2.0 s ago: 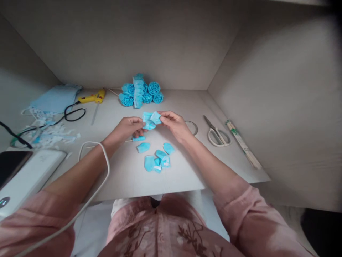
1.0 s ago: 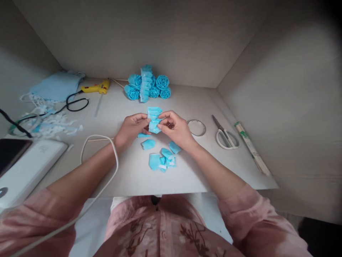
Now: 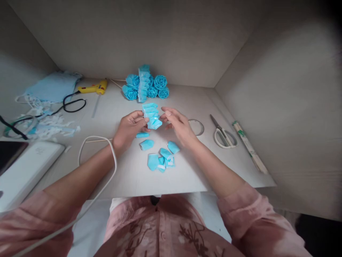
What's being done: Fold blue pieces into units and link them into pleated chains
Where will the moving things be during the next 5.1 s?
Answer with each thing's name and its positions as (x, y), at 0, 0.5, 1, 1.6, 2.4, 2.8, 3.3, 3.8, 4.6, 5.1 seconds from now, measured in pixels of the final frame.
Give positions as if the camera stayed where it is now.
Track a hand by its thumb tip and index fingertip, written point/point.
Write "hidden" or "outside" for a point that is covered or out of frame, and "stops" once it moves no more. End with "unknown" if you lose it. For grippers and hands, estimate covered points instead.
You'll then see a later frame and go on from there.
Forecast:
short pleated blue chain: (152, 116) (157, 120) (156, 120) (156, 119) (152, 116) (153, 117) (154, 119) (156, 120) (156, 123) (156, 129)
left hand: (152, 119)/(148, 118) (154, 119)/(153, 118) (155, 124)/(153, 117) (155, 124)/(152, 116) (152, 123)/(149, 116) (153, 124)/(150, 118) (154, 126)/(152, 117) (154, 123)/(150, 113) (154, 126)/(152, 112) (154, 121)/(153, 124)
right hand: (165, 112)/(161, 111) (156, 123)/(158, 124) (157, 122)/(160, 127) (156, 125)/(157, 126) (156, 125)/(157, 128) (155, 126)/(159, 130) (158, 124)/(154, 117) (158, 127)/(156, 114) (162, 118)/(157, 114) (161, 119)/(158, 114)

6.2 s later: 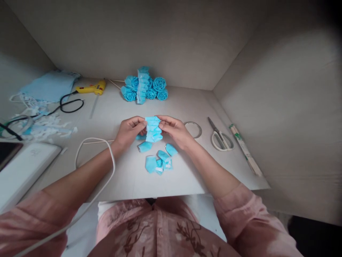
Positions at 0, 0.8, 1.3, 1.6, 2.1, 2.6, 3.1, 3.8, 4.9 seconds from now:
short pleated blue chain: (153, 129) (155, 135) (153, 133) (153, 133) (153, 133) (156, 136) (155, 130) (155, 127) (154, 123)
left hand: (148, 123)/(146, 127) (150, 127)/(148, 131) (149, 126)/(146, 131) (149, 125)/(146, 130) (150, 126)/(147, 131) (152, 128)/(149, 133) (147, 121)/(148, 128) (149, 122)/(148, 129) (155, 129)/(148, 133)

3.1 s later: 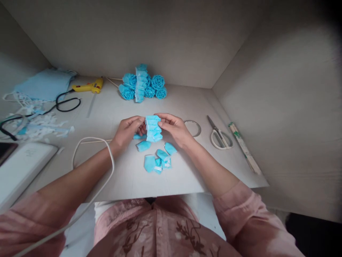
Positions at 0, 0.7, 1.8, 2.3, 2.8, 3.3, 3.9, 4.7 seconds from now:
short pleated blue chain: (153, 128) (153, 125) (153, 122) (150, 119) (151, 120) (150, 120) (150, 119) (154, 117)
left hand: (146, 120)/(146, 127) (147, 120)/(146, 128) (153, 128)/(146, 132) (149, 125)/(144, 130) (149, 124)/(146, 131) (152, 127)/(146, 132) (151, 126)/(146, 132) (151, 124)/(149, 132)

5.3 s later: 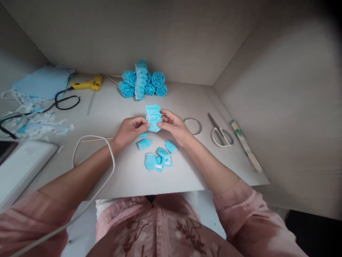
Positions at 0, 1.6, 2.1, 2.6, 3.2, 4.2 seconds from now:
short pleated blue chain: (154, 118) (144, 117) (143, 116) (142, 118) (143, 117) (139, 108)
left hand: (151, 125)/(147, 129) (140, 122)/(141, 123) (138, 122)/(138, 121) (140, 122)/(139, 122) (140, 124)/(140, 125) (140, 114)/(139, 121)

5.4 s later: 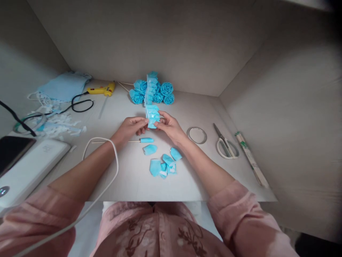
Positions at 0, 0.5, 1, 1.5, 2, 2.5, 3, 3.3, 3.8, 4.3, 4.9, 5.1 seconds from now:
thin white tape roll: (197, 135) (197, 135) (197, 135) (197, 135) (198, 138) (177, 154) (173, 131) (166, 127) stops
white-handled scissors: (225, 143) (225, 143) (225, 143) (225, 143) (225, 143) (225, 143) (225, 141) (217, 138) (169, 236) (194, 201) (182, 172) (181, 169)
left hand: (150, 121)/(148, 128) (149, 123)/(147, 126) (142, 120)/(145, 122) (140, 120)/(143, 120) (146, 120)/(148, 120) (169, 149)/(177, 146) (163, 135)/(161, 140) (155, 121)/(159, 135) (152, 119)/(160, 132) (153, 120)/(160, 133) (153, 120)/(162, 134) (153, 120)/(162, 135)
right hand: (153, 123)/(154, 113) (156, 120)/(154, 113) (155, 123)/(155, 115) (178, 108)/(171, 103) (200, 143)/(196, 137) (184, 155)/(183, 154) (225, 146)/(230, 143) (217, 138)/(215, 131) (177, 227)/(149, 206) (217, 212)/(173, 188) (214, 163)/(163, 162) (200, 161)/(161, 165)

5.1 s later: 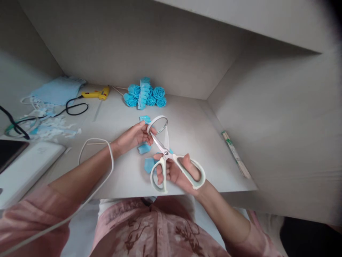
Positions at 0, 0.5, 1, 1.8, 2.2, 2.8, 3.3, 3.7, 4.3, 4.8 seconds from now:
short pleated blue chain: (144, 119) (144, 119) (144, 119) (144, 119) (144, 119) (144, 119) (144, 119) (144, 119) (145, 123) (150, 125)
thin white tape roll: (158, 125) (162, 128) (163, 130) (166, 135) (170, 129) stops
white-handled scissors: (170, 160) (168, 151) (172, 149) (177, 161) (198, 153) (198, 136) stops
small white tape piece: hidden hidden hidden (157, 145) (181, 134) (164, 137) (155, 128) (154, 106) (148, 99) (152, 97)
left hand: (147, 120)/(155, 134) (148, 123)/(156, 137) (154, 135)/(156, 140) (165, 135)/(162, 139) (172, 126)/(171, 130) (166, 139)/(160, 142) (156, 129)/(152, 133) (130, 110)/(134, 114) (140, 118)/(142, 118) (148, 130)/(145, 135)
right hand: (187, 153)/(155, 160) (176, 145)/(153, 149) (177, 145)/(159, 151) (169, 168)/(163, 156) (189, 154)/(181, 146) (197, 139)/(196, 133) (155, 128)/(156, 131) (156, 110)/(154, 107) (151, 116)/(148, 101) (155, 116)/(153, 99)

